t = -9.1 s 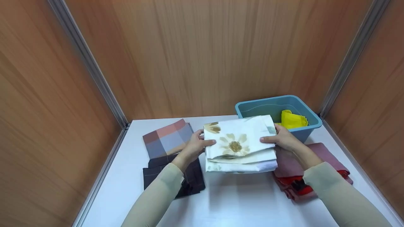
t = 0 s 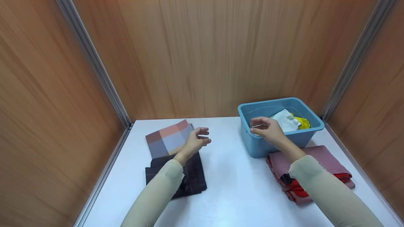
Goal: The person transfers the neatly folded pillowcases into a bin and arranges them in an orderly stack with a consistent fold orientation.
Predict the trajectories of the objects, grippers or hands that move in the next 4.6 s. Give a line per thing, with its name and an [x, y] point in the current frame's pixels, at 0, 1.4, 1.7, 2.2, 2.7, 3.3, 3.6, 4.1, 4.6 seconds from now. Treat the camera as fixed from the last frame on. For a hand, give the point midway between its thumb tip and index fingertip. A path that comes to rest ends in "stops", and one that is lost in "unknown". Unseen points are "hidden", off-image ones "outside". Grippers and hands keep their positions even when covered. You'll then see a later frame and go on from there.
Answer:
left hand: [207, 135] [182, 150] [175, 154] [163, 162] [152, 165] [146, 172] [145, 173] [146, 174] [155, 174]
right hand: [248, 126] [217, 146] [214, 153] [210, 161] [204, 167] [196, 180] [194, 189] [195, 195] [201, 197]

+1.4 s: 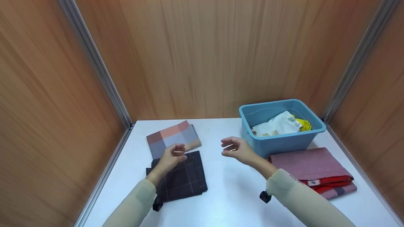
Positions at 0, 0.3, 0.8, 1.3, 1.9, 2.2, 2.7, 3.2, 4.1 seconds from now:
dark grid-patterned pillowcase: [179, 177] [179, 177] [179, 177] [179, 177] [179, 177] [179, 177] [178, 178] [182, 180] [195, 174]
left hand: [183, 151] [175, 155] [163, 163] [153, 166] [146, 173] [145, 173] [147, 175] [156, 175] [177, 162]
right hand: [218, 147] [215, 154] [211, 162] [205, 168] [196, 181] [195, 190] [196, 197] [201, 198] [210, 194]

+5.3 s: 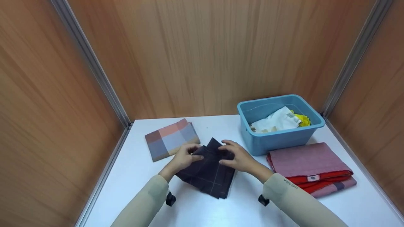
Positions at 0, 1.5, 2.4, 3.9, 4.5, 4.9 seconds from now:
dark grid-patterned pillowcase: [208, 170] [216, 171] [224, 164] [217, 152] [221, 155] [225, 152]
left hand: [201, 154] [211, 149] [198, 161] [210, 136] [214, 138] [215, 148]
right hand: [216, 156] [214, 149] [224, 138] [228, 139] [225, 142] [228, 140]

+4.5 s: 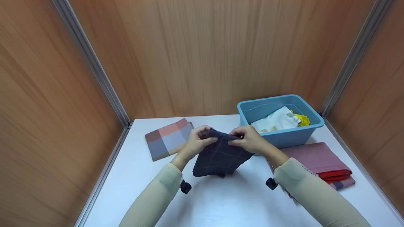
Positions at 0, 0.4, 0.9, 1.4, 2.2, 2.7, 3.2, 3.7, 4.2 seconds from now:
dark grid-patterned pillowcase: [221, 154] [225, 151] [230, 148] [233, 147] [235, 145] [236, 149] [236, 151] [239, 144] [245, 140]
left hand: [214, 138] [215, 147] [210, 158] [208, 161] [204, 140] [204, 140] [210, 145] [212, 141] [219, 139]
right hand: [225, 141] [228, 139] [234, 135] [239, 133] [251, 128] [251, 131] [252, 140] [258, 137] [264, 135]

